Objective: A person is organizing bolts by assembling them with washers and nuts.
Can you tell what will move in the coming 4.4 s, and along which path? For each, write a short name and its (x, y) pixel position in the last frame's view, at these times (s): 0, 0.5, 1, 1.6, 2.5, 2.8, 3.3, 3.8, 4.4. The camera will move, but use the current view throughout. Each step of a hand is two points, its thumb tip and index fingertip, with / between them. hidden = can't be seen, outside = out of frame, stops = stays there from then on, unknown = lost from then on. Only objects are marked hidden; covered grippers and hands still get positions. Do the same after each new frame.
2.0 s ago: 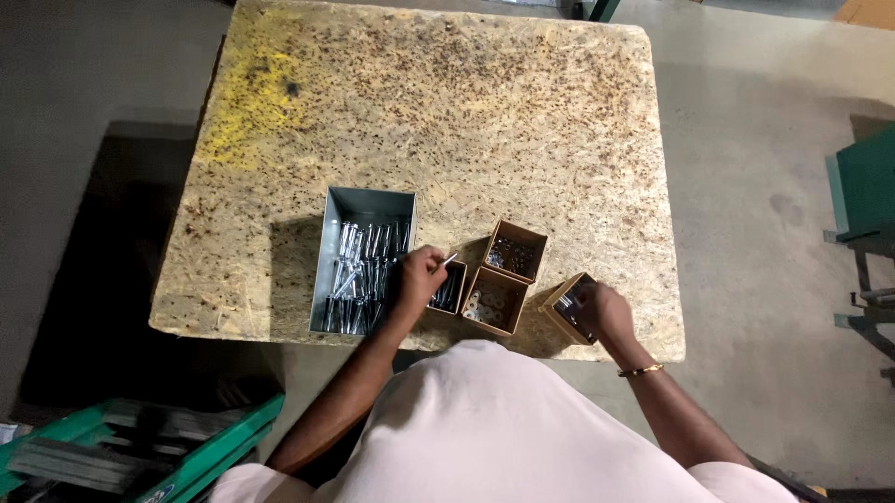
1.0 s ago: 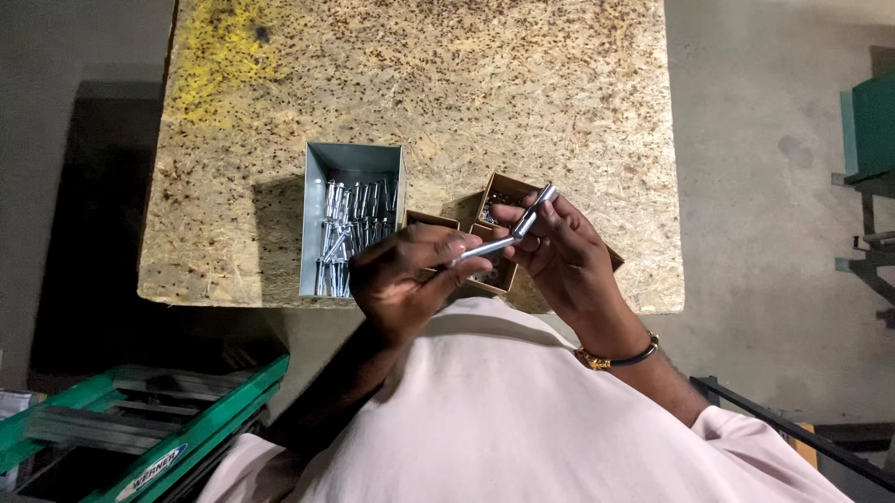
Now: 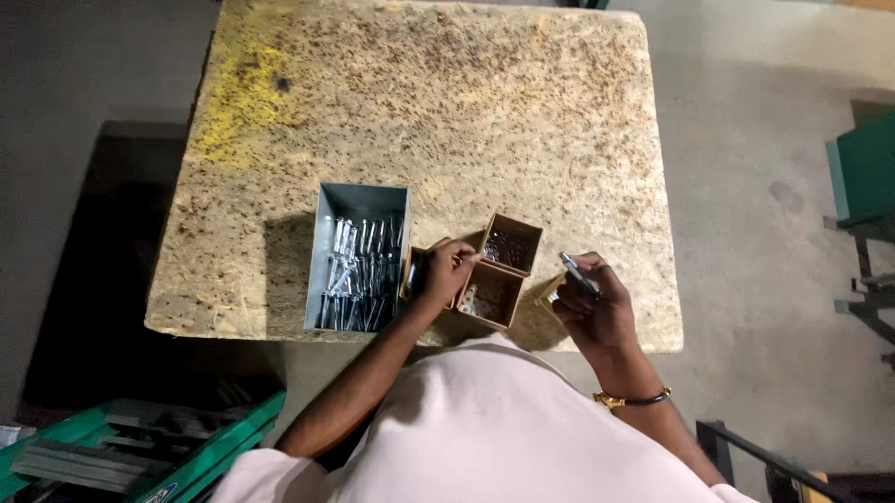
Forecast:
silver threaded bolt: (576, 271) (595, 296) (609, 307) (611, 303) hidden hidden hidden hidden hidden
silver metal sleeve: (580, 275) (599, 301) (613, 311) (613, 306) (589, 301) (585, 296) (584, 294) (574, 284) (549, 294)
flat metal washer: hidden hidden hidden hidden hidden hidden hidden (565, 271) (543, 288)
left hand: (479, 259)/(473, 254) (503, 249)/(505, 246) (520, 241)/(516, 249) (515, 252)/(512, 253) (501, 306)/(497, 311) (498, 302)/(495, 308) (498, 300)/(494, 305) (550, 287)/(554, 277) (472, 244)/(467, 235)
right hand: (583, 270)/(574, 262) (600, 289)/(602, 297) (613, 301)/(603, 291) (614, 295)/(602, 286) (588, 289)/(579, 293) (584, 286)/(574, 287) (582, 284)/(572, 284) (580, 273)/(554, 263) (559, 292)/(524, 272)

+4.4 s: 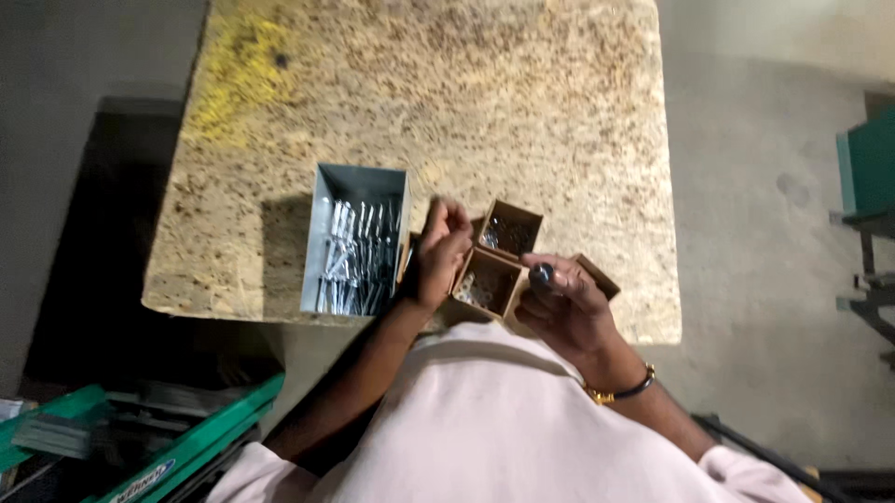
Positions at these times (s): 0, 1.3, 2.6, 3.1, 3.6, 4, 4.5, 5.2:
silver threaded bolt: hidden hidden (505, 252) (497, 258) (494, 259) (487, 260) (473, 231) (475, 227)
silver metal sleeve: (547, 281) (526, 272) (510, 254) (503, 260) (497, 260) (490, 261) (477, 234) (478, 228)
flat metal washer: (541, 275) (511, 269) (485, 239) hidden hidden hidden (454, 220) (450, 217)
small hex nut: hidden (498, 268) (478, 235) hidden hidden hidden (446, 216) (442, 215)
left hand: (470, 229)/(466, 219) (513, 282)/(499, 266) (486, 242)/(476, 227) (488, 258)/(481, 215) (479, 247)/(467, 202) (469, 247)/(463, 207) (447, 222)/(411, 201) (445, 217)/(404, 212)
right hand: (557, 280)/(523, 259) (511, 272)/(511, 258) (499, 268)/(496, 244) (502, 239)/(484, 264) (503, 243)/(478, 259) (497, 246)/(470, 243) (482, 255)/(476, 236) (511, 216)/(490, 254)

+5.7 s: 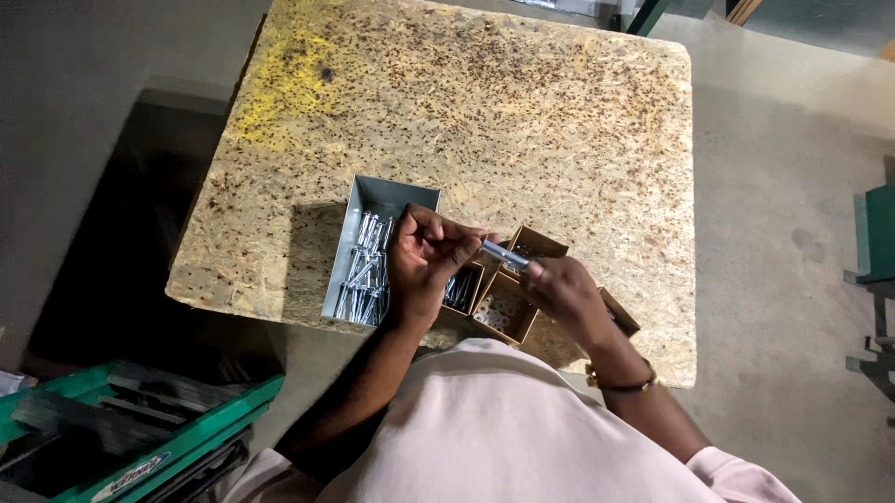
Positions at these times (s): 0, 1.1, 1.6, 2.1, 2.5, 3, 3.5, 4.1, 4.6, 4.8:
silver threaded bolt: hidden hidden hidden (466, 270) (496, 268) (560, 296) (562, 299) (592, 283) (654, 347) (659, 354)
silver metal sleeve: hidden hidden hidden hidden (603, 296) (615, 279) (605, 271) (594, 288) (657, 352) (662, 359)
left hand: (479, 238)/(441, 236) (427, 272)/(423, 270) (443, 283)/(446, 279) (451, 275)/(451, 263) (468, 272)/(454, 261) (535, 323)/(525, 310) (532, 329)/(531, 325) (559, 289)/(537, 292) (522, 264)/(522, 267) (520, 262)/(518, 266)
right hand: (525, 270)/(535, 301) (571, 311)/(577, 314) (586, 329)/(589, 324) (580, 324)/(579, 315) (592, 299)/(605, 286) (621, 280)/(615, 267) (612, 271)/(604, 258) (601, 292)/(584, 276) (664, 349)/(652, 340) (669, 352)/(652, 346)

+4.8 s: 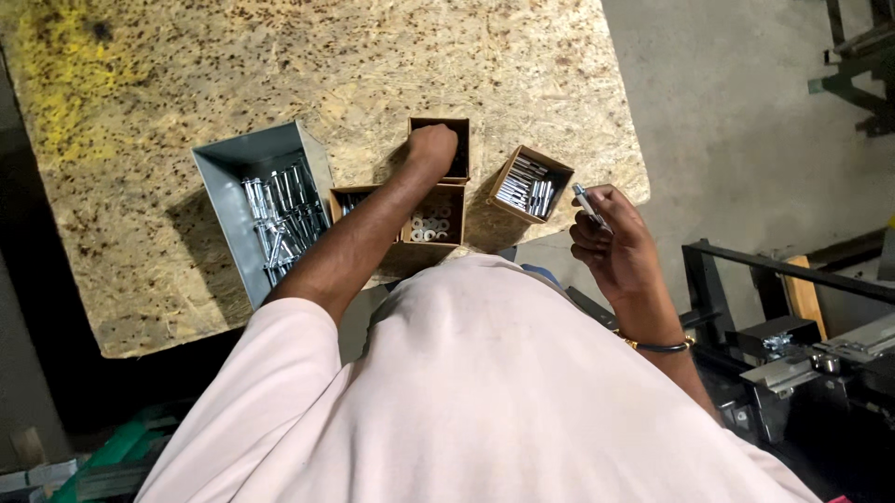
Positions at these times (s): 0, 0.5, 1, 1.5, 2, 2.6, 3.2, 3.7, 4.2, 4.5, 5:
silver threaded bolt: (587, 205) (566, 193) (533, 202) (533, 202) (507, 203) (470, 204) hidden hidden hidden hidden (441, 214)
silver metal sleeve: (592, 210) (570, 197) (537, 204) (538, 205) (492, 217) (486, 209) hidden hidden hidden hidden (461, 214)
flat metal washer: hidden hidden hidden hidden (463, 221) (470, 204) (452, 233) (463, 225) (454, 219) stops
small hex nut: hidden hidden hidden hidden hidden hidden (428, 245) (433, 235) (420, 229) (419, 228) (406, 229)
left hand: (441, 154)/(440, 158) (416, 155)/(410, 159) (450, 212)/(451, 217) (463, 202)/(456, 200) (457, 239)/(458, 239) (361, 212)/(382, 188) (458, 252)/(434, 176) (453, 253)/(434, 222) (413, 242)/(429, 208) (420, 237)/(433, 206) (409, 249)/(361, 170)
right hand: (595, 200)/(579, 200) (572, 184)/(560, 190) (533, 188)/(528, 193) (533, 190)/(524, 198) (493, 212)/(474, 211) (486, 204)/(463, 207) (459, 230)/(448, 222) (466, 224)/(447, 213) (462, 212)/(461, 207) stops

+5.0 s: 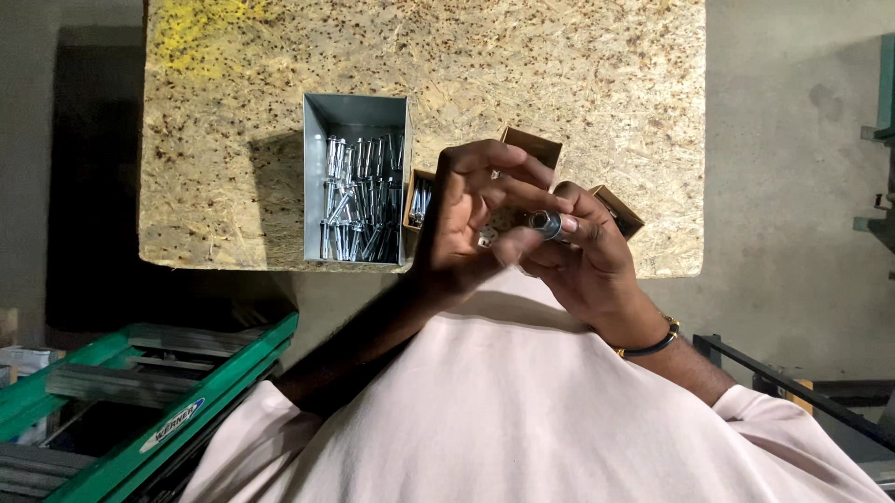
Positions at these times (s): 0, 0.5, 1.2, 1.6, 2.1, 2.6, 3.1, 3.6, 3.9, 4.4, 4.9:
silver threaded bolt: (543, 222) (539, 209) (534, 191) (554, 216) (551, 217) (538, 215) (527, 214) (464, 217) (432, 219) (385, 221) (389, 211)
silver metal sleeve: (562, 228) (544, 222) (549, 203) (560, 217) (557, 216) (546, 216) (535, 215) (471, 218) (438, 220) (390, 222) (394, 214)
flat metal washer: (551, 225) (531, 215) (534, 191) (524, 207) (524, 214) (513, 213) (502, 211) hidden hidden hidden (377, 205)
small hex nut: (540, 221) (525, 213) (532, 191) (520, 208) (518, 214) (506, 212) (496, 210) hidden hidden hidden hidden
left hand: (538, 239)/(516, 155) (516, 224)/(509, 174) (521, 204)/(498, 160) (522, 218)/(517, 216) (511, 203)/(509, 222) (496, 182)/(479, 230) (501, 180)/(482, 212) (505, 223)/(497, 209) (446, 191)/(460, 208) (363, 190)/(371, 223) (390, 208)/(381, 210)
right hand: (560, 226)/(563, 219) (542, 214)/(546, 211) (544, 192)/(544, 197) (528, 217)/(533, 205) (531, 220)/(529, 213) (512, 235)/(507, 216) (515, 222)/(516, 215) (514, 212)/(510, 215) (444, 246)/(463, 248) (364, 239)/(377, 219) (387, 224)/(390, 219)

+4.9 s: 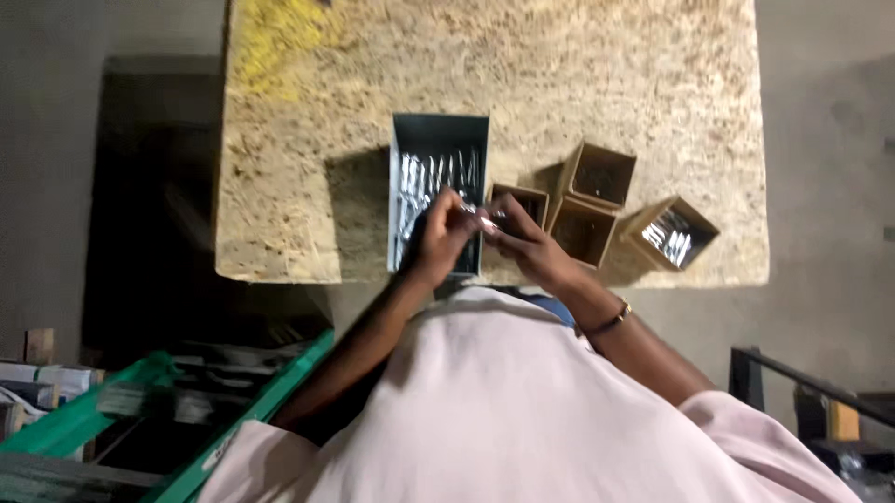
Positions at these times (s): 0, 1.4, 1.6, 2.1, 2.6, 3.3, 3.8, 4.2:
silver threaded bolt: hidden hidden hidden hidden (576, 201) (685, 225) (697, 221) (670, 180)
silver metal sleeve: hidden hidden hidden hidden (713, 214) (702, 220) (680, 226) (660, 185)
left hand: (482, 215)/(469, 217) (519, 228)/(521, 216) (527, 225)/(526, 216) (527, 225)/(527, 220) (556, 218)/(561, 210) (636, 248)/(649, 236) (663, 246)/(674, 234) (679, 221)/(656, 213)
right hand: (484, 229)/(486, 224) (661, 230)/(657, 226) (664, 237)/(664, 227) (668, 244)/(670, 235) (692, 207)/(709, 203) (720, 201)/(734, 200) (690, 217)/(711, 204) (676, 186)/(655, 177)

